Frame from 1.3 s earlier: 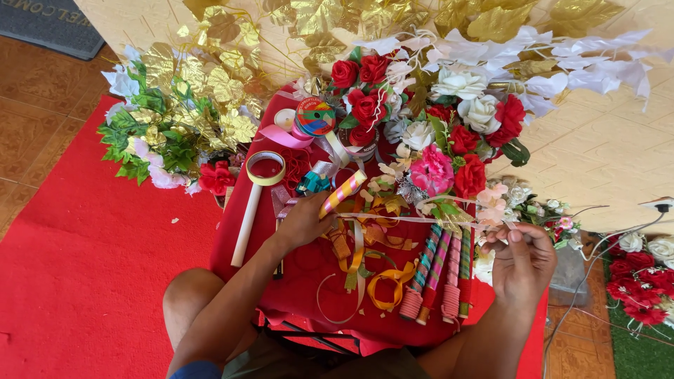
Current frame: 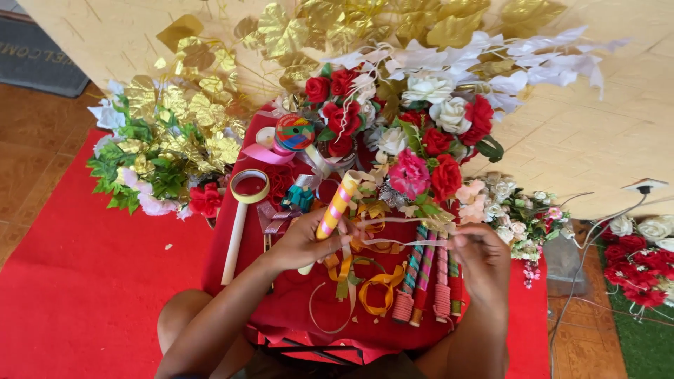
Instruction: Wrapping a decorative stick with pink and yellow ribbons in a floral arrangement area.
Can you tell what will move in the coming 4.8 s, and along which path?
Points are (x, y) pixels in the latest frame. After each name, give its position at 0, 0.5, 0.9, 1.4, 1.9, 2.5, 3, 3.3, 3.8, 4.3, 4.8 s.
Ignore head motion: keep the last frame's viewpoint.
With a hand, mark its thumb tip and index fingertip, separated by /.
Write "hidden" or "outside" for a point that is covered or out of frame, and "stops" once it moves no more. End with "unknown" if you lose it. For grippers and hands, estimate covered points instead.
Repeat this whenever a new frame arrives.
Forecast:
yellow and pink striped stick: (330, 221) (274, 193) (231, 185) (210, 187) (308, 237) (280, 212) (230, 219) (249, 229) (306, 222) (326, 208) (313, 214)
thin pale pink ribbon strip: (409, 230) (418, 238) (380, 288) (299, 265) (346, 256) (364, 249) (357, 263) (378, 262) (411, 241) (412, 238) (409, 244)
left hand: (349, 238)/(347, 230) (296, 196)/(290, 194) (253, 185)/(249, 183) (233, 187)/(230, 183) (324, 257)/(330, 240) (302, 235)/(302, 222) (260, 239)/(259, 224) (272, 251)/(278, 236) (323, 251)/(328, 237) (336, 236)/(339, 229) (327, 234)/(328, 228)
right hand: (460, 239)/(461, 234) (464, 272)/(463, 266) (445, 326)/(447, 321) (354, 276)/(347, 272) (358, 255)/(349, 251) (384, 259)/(380, 250) (406, 280)/(401, 268) (439, 273)/(440, 259) (499, 239)/(502, 229) (485, 238)/(489, 226) (493, 253)/(500, 235)

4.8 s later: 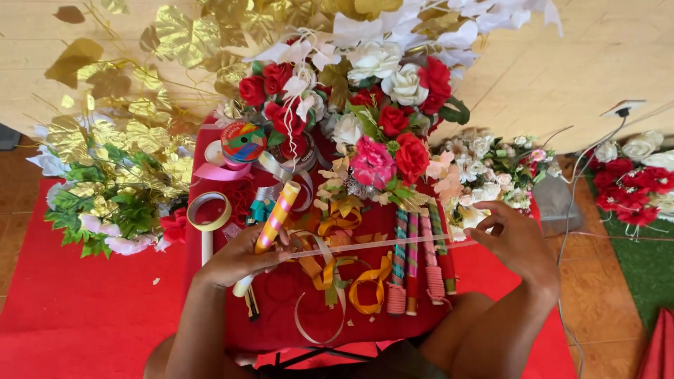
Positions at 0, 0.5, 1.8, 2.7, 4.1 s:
yellow and pink striped stick: (268, 238) (291, 238) (302, 247) (297, 241) (310, 244)
thin pale pink ribbon strip: (379, 243) (353, 256) (321, 268) (346, 253) (336, 235)
left hand: (288, 255)/(288, 249) (314, 257)/(313, 248) (324, 260)/(324, 250) (317, 248)/(321, 247) (341, 248)/(328, 235)
right hand: (469, 231)/(474, 208) (373, 263)/(366, 234) (329, 268)/(320, 261) (357, 243)/(351, 240) (352, 240)/(354, 234)

